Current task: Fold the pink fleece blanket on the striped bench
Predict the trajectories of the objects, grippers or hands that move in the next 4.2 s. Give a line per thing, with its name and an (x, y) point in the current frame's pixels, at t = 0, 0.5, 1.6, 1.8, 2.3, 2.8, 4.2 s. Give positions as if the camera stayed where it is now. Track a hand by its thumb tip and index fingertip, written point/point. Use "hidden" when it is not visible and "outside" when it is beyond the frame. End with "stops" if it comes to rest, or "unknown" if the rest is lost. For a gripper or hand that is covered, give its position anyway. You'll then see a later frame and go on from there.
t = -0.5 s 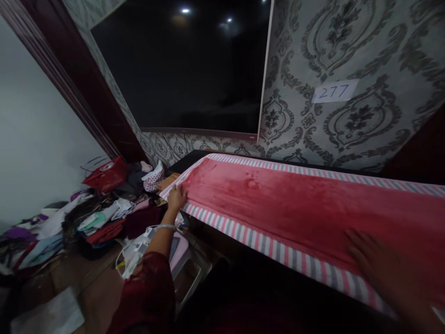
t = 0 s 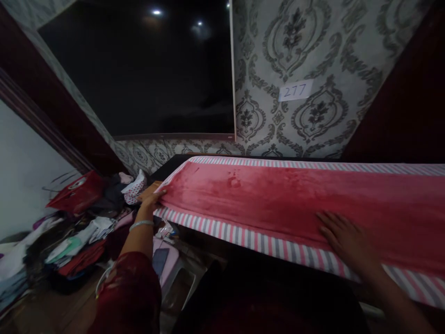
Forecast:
pink fleece blanket: (306, 202) (321, 198) (356, 211) (351, 208) (348, 209) (342, 210) (353, 213)
left hand: (167, 187)/(162, 189) (173, 180)/(171, 180) (272, 211)/(281, 204) (273, 216)/(283, 208) (279, 222)/(289, 213) (271, 196)/(275, 190) (232, 162)/(229, 167)
right hand: (322, 230)/(317, 215) (318, 225)/(314, 213) (285, 176)/(283, 175) (277, 174)/(277, 166) (279, 177)/(280, 165) (280, 177)/(280, 169) (277, 174)/(276, 167)

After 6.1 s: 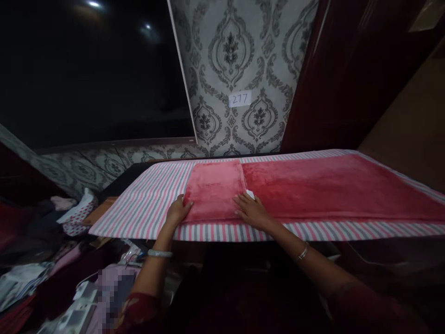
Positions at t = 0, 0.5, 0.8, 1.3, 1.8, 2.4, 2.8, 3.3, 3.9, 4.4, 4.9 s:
pink fleece blanket: (292, 188) (292, 188) (292, 188) (292, 188) (292, 188) (292, 188) (292, 188) (292, 188) (292, 188) (289, 170) (290, 167)
right hand: (234, 210)/(232, 197) (226, 182)/(227, 173) (226, 180)/(228, 173) (227, 169)/(230, 165) (228, 169)/(231, 165) (228, 187)/(231, 177) (227, 201)/(231, 186) (228, 204)/(230, 187) (403, 193)/(418, 184) (438, 199)/outside (438, 196)/outside

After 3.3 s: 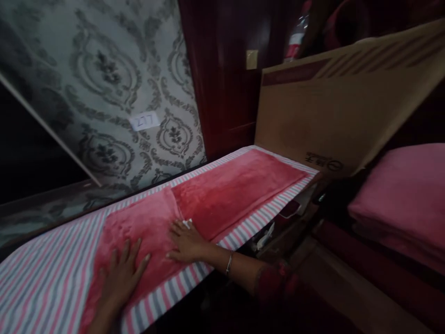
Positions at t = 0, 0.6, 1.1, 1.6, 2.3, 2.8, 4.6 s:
pink fleece blanket: (198, 209) (198, 209) (214, 188) (215, 184) (201, 209) (190, 214) (189, 218)
left hand: (143, 257)/(140, 239) (178, 214)/(179, 205) (233, 196)/(234, 186) (235, 200)/(239, 190) (204, 171)/(215, 172) (217, 168)/(206, 163) unknown
right hand: (164, 258)/(164, 232) (283, 176)/(287, 167) (297, 172)/(307, 166) (296, 170)/(299, 168) (249, 199)/(236, 191) (247, 200)/(237, 191) (222, 233)/(211, 226)

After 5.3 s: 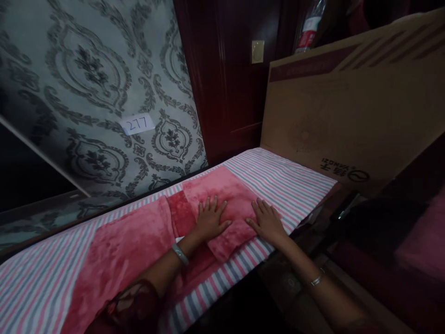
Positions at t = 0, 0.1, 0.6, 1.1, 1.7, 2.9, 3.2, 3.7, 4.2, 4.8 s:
left hand: (231, 222)/(225, 201) (231, 223)/(226, 201) (228, 229)/(224, 207) (200, 193)/(194, 185) (201, 193)/(193, 186) (219, 212)/(209, 196) (236, 253)/(228, 224) (173, 259)/(176, 253) (182, 294)/(177, 283) (179, 288)/(186, 276)
right hand: (246, 217)/(252, 202) (244, 210)/(248, 195) (238, 202)/(238, 188) (209, 251)/(200, 227) (214, 174)/(215, 168) (229, 195)/(228, 186) (232, 216)/(232, 201) (218, 226)/(213, 217) (177, 238)/(177, 244) (180, 233)/(180, 235)

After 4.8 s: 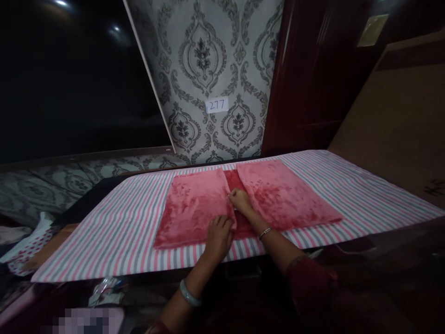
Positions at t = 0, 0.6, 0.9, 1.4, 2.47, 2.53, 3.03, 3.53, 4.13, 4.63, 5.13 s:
left hand: (229, 228)/(235, 223) (218, 215)/(222, 213) (212, 212)/(214, 214) (193, 211)/(192, 205) (228, 231)/(234, 216) (228, 231)/(234, 215) (228, 220)/(233, 217) (232, 226)/(235, 220) (228, 232)/(235, 222) (229, 233)/(235, 227) (232, 231)/(231, 212)
right hand: (231, 195)/(230, 197) (223, 186)/(220, 190) (234, 203)/(236, 206) (230, 197)/(227, 199) (238, 200)/(232, 196) (235, 197)/(230, 192) (229, 187)/(225, 176) unknown

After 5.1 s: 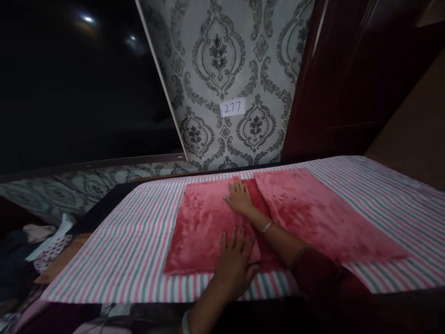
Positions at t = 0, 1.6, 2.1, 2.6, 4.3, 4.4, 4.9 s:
pink fleece blanket: (261, 218) (259, 217) (308, 203) (305, 212) (308, 212) (309, 207) (302, 188)
left hand: (254, 259)/(252, 233) (187, 195)/(184, 185) (286, 130)/(285, 132) (295, 161)/(291, 165) (314, 147)/(304, 149) (318, 138)/(306, 138) (232, 116)/(225, 121)
right hand: (224, 195)/(228, 182) (206, 243)/(195, 216) (324, 206)/(317, 202) (399, 222)/(385, 217) (367, 223)/(362, 216) (372, 222)/(368, 212) (393, 169)/(398, 138)

